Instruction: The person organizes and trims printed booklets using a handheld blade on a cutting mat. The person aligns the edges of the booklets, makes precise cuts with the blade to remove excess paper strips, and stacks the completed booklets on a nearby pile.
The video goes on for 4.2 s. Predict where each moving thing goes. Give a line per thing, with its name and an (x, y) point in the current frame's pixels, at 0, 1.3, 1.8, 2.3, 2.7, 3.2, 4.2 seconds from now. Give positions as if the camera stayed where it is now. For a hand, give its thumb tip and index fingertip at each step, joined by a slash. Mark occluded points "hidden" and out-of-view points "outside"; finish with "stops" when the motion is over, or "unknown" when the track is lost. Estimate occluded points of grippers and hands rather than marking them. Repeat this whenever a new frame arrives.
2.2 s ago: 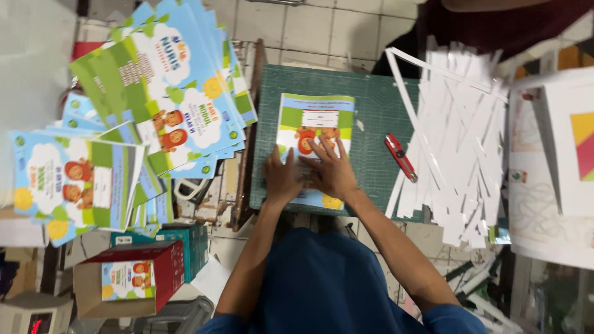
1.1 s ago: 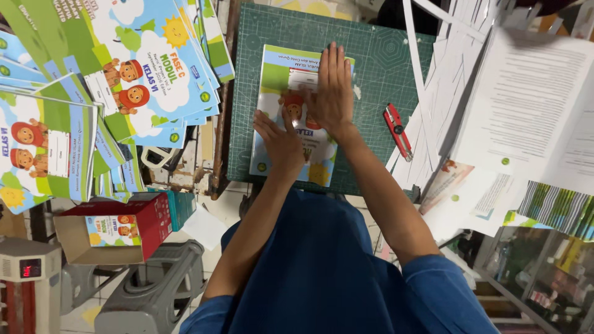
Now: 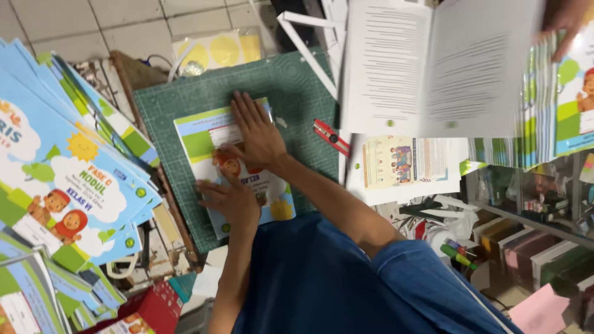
blue and green illustrated booklet: (236, 169) (249, 171) (241, 167) (237, 170) (243, 175) (235, 166) (241, 163)
red utility knife: (332, 137) (332, 137) (332, 137) (332, 137) (332, 137) (321, 127) (307, 195)
left hand: (251, 186)/(218, 167) (261, 193)/(227, 169) (250, 191)/(223, 170) (251, 186)/(218, 173) (264, 195)/(247, 169) (281, 201)/(265, 166) (278, 188)/(262, 159)
right hand: (222, 146)/(236, 100) (247, 162)/(257, 125) (256, 186)/(260, 155) (247, 192)/(253, 158) (288, 172)/(286, 152) (326, 144)/(323, 127) (307, 204)/(308, 198)

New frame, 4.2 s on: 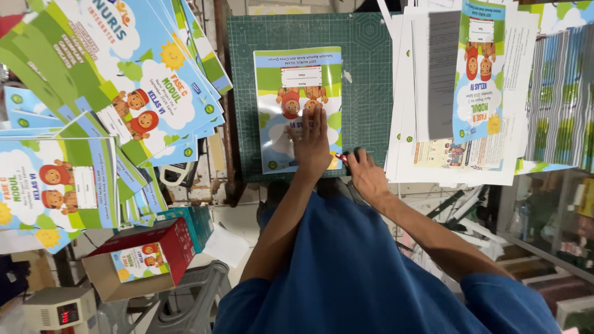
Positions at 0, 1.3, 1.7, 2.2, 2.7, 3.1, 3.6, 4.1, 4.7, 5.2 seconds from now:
blue and green illustrated booklet: (299, 109) (296, 109) (295, 108) (293, 111) (294, 109) (292, 116) (291, 113) (290, 109) (294, 109) (309, 127)
red utility knife: (348, 161) (337, 60) (335, 75) (335, 91) (334, 36) (341, 47) (330, 74) (337, 144) (351, 156) (351, 145)
left hand: (325, 144)/(321, 108) (323, 137)/(319, 112) (319, 135)/(316, 112) (321, 142)/(314, 111) (319, 139)/(314, 109) (326, 151)/(310, 113) (331, 147)/(311, 111) (320, 142)/(311, 113) (319, 146)/(313, 112) (318, 170)/(326, 149)
right hand: (350, 165)/(352, 159) (342, 69)/(342, 57) (340, 79)/(340, 66) (340, 91)/(338, 81) (335, 38)/(336, 28) (340, 53)/(340, 37) (335, 83)/(328, 71) (344, 156)/(332, 142) (344, 170)/(345, 159) (345, 158)/(344, 155)

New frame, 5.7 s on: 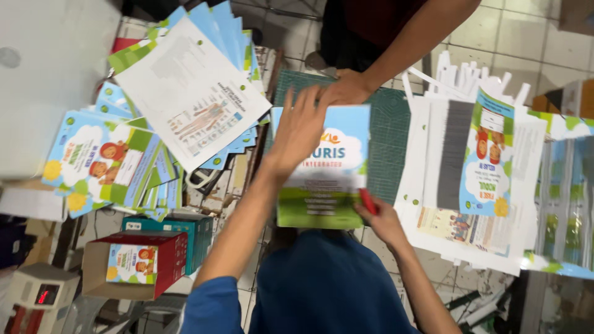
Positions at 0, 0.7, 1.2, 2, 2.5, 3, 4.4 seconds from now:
blue and green illustrated booklet: (321, 165) (314, 168) (313, 165) (294, 156) (292, 155) (293, 150) (296, 150)
red utility knife: (368, 201) (356, 210) (351, 209) (340, 199) (335, 176) (335, 159) (330, 122)
left hand: (317, 129)/(328, 95) (341, 213)/(327, 166) (342, 210)/(326, 163) (322, 174)/(308, 150) (321, 171)/(307, 147) (324, 170)/(309, 145) (326, 172)/(311, 149)
right hand: (358, 205)/(365, 198) (355, 214)/(354, 205) (350, 213)/(351, 205) (336, 199)/(348, 196) (332, 177)/(341, 173) (331, 161)/(341, 157) (327, 124)/(337, 121)

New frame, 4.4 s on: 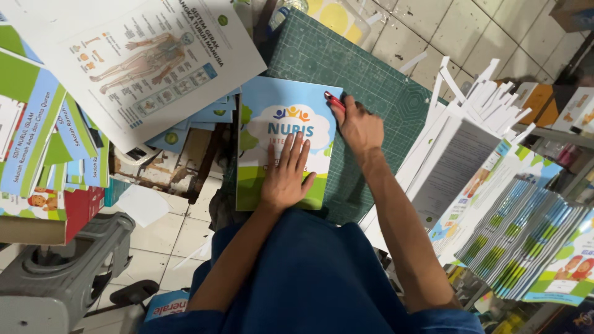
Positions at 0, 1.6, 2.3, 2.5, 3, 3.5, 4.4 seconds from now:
blue and green illustrated booklet: (287, 144) (279, 186) (150, 276) outside outside outside outside
red utility knife: (338, 104) (309, 204) (368, 166) (371, 168) (378, 168) (373, 161) (356, 166)
blue and green illustrated booklet: (125, 42) (125, 42) (125, 42) (125, 42) (125, 42) outside (124, 62)
left hand: (314, 173)/(306, 140) (311, 173)/(293, 138) (159, 210)/(131, 170) outside (45, 116)/outside (131, 97)/(117, 100) (133, 136)/(146, 125)
right hand: (334, 108)/(347, 106) (311, 229)/(312, 220) (346, 206)/(370, 188) (350, 205)/(374, 187) (341, 194)/(361, 175) (342, 186)/(360, 174) (329, 209)/(360, 209)

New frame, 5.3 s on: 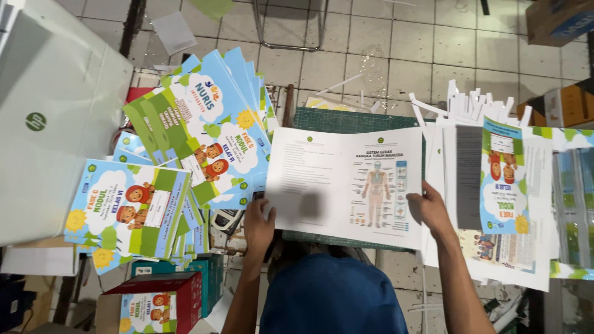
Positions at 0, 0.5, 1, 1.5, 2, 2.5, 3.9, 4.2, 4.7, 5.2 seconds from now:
blue and green illustrated booklet: (342, 187) (339, 175) (328, 173) (320, 176) (321, 175) (322, 172) (328, 155) (328, 147) (331, 144) (334, 145)
left hand: (276, 209)/(269, 203) (302, 197)/(285, 182) (303, 189)/(285, 170) (302, 189)/(286, 171) (305, 190)/(287, 171) (305, 190)/(288, 171) (319, 194)/(304, 172) stops
right hand: (409, 196)/(407, 185) (373, 192)/(370, 176) (331, 204)/(323, 188) (312, 202)/(306, 186) (311, 202)/(306, 186) (311, 200)/(306, 185) (326, 138)/(346, 114) (322, 141)/(346, 115) (327, 145)/(347, 119) (326, 186)/(342, 163)

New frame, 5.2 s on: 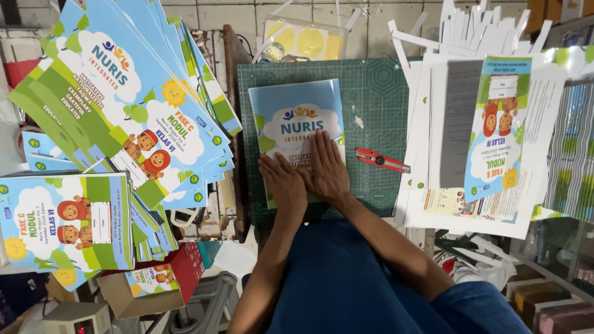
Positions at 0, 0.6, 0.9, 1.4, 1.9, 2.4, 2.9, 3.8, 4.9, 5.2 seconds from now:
red utility knife: (382, 161) (382, 161) (382, 161) (375, 161) (357, 189) (347, 186) (347, 133) (343, 49) (345, 203) (348, 183)
left hand: (292, 171)/(275, 153) (336, 164)/(332, 134) (335, 190)/(332, 138) (327, 179)/(329, 137) (333, 190)/(322, 134) (336, 192)/(320, 133) (336, 192)/(317, 134) (333, 194)/(315, 138) (323, 166)/(314, 144) (332, 218)/(315, 186)
right hand: (301, 168)/(315, 138) (301, 179)/(306, 153) (321, 227)/(314, 212) (370, 170)/(376, 156) (356, 195)/(356, 185) (354, 196)/(352, 187) (348, 141)/(348, 133) (343, 54)/(347, 44) (345, 213)/(347, 204) (339, 197)/(346, 187)

